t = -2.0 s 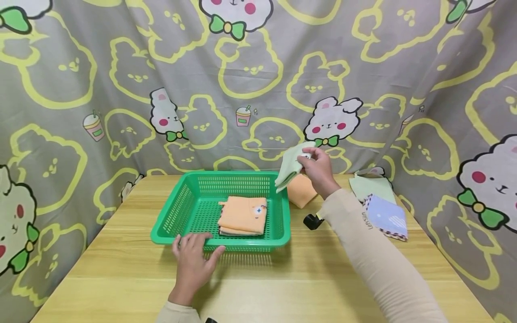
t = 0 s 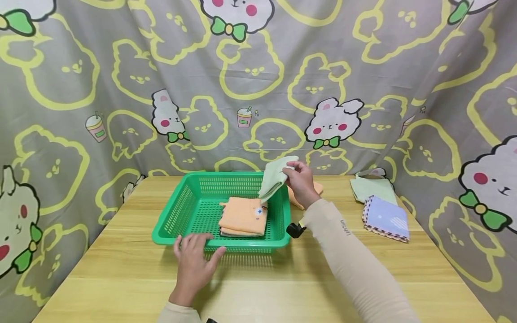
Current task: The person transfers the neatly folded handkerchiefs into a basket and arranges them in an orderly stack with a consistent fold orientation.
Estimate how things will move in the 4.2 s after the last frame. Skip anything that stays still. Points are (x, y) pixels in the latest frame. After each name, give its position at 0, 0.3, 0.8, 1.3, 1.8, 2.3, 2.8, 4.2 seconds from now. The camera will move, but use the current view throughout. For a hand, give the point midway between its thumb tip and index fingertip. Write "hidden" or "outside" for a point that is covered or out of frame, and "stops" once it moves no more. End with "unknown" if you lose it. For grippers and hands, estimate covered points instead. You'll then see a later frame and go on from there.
light green folded handkerchief: (275, 177) (271, 178) (269, 179) (269, 177) (265, 178) (260, 183) (258, 186) (242, 188)
right hand: (284, 167) (282, 167) (280, 168) (279, 166) (274, 166) (270, 171) (269, 172) (248, 178)

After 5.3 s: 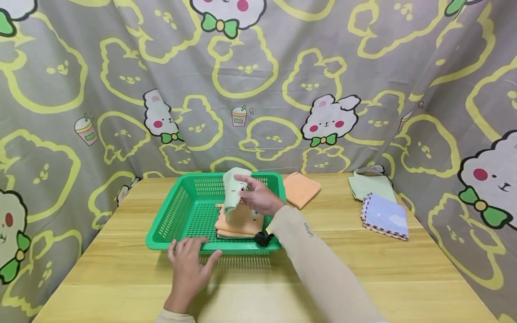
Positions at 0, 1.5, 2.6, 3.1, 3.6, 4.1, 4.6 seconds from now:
light green folded handkerchief: (234, 188) (235, 207) (237, 210) stops
right hand: (235, 184) (245, 203) (247, 203) (252, 199) (253, 198) (251, 199) (255, 192)

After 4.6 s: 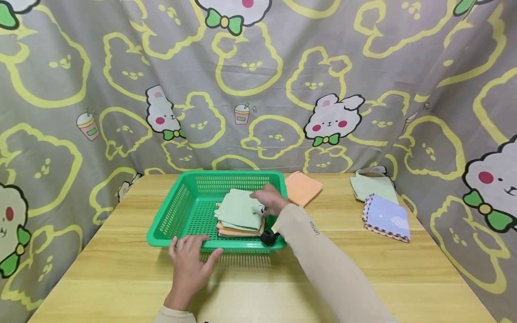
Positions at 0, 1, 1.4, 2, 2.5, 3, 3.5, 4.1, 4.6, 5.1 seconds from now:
plain orange folded handkerchief: (303, 188) (303, 188) (303, 188) (303, 188) (303, 188) (303, 188) (303, 188) (304, 193) (305, 193) (312, 195)
right hand: (257, 191) (264, 174) (276, 167) (295, 166) (308, 173) (315, 183) (317, 196) (311, 195) (312, 193) (326, 201)

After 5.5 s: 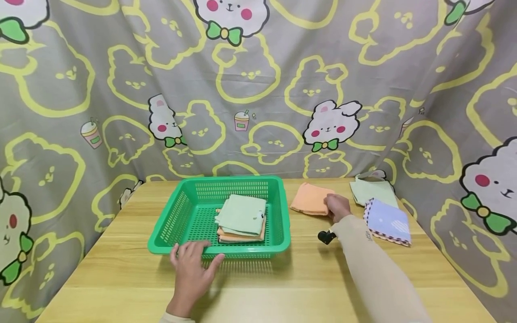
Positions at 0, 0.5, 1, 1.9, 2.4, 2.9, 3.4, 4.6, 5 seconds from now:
plain orange folded handkerchief: (311, 199) (311, 199) (310, 196) (312, 189) (313, 184) (315, 179) (316, 175) (301, 168) (294, 170)
right hand: (326, 200) (326, 199) (322, 196) (323, 183) (323, 176) (328, 170) (330, 166) (315, 158) (306, 159)

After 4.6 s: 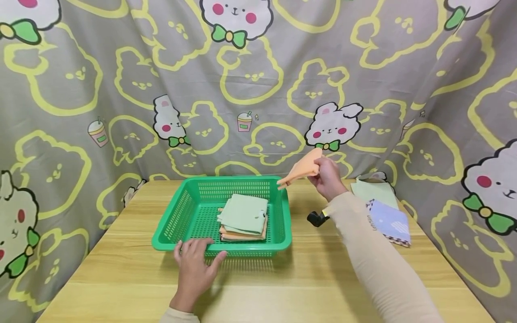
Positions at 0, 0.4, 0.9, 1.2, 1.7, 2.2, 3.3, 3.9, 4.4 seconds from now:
plain orange folded handkerchief: (303, 168) (296, 169) (291, 171) (288, 173) (284, 173) (279, 176) (271, 179) (266, 183) (263, 185)
right hand: (316, 158) (308, 160) (300, 162) (299, 164) (295, 168) (289, 169) (281, 172) (276, 175) (271, 178)

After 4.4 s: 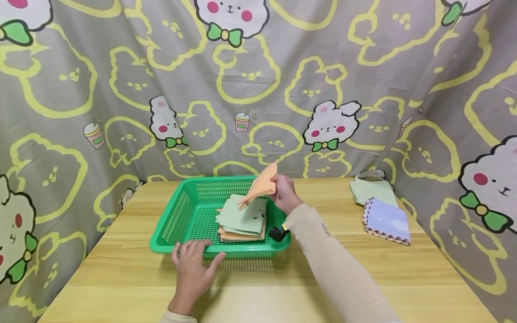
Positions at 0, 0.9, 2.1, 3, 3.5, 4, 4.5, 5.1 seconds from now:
plain orange folded handkerchief: (261, 185) (254, 187) (245, 196) (239, 202) (236, 202) (240, 208) stops
right hand: (270, 178) (261, 181) (252, 191) (246, 199) (243, 200) (248, 203) (253, 204) (262, 199)

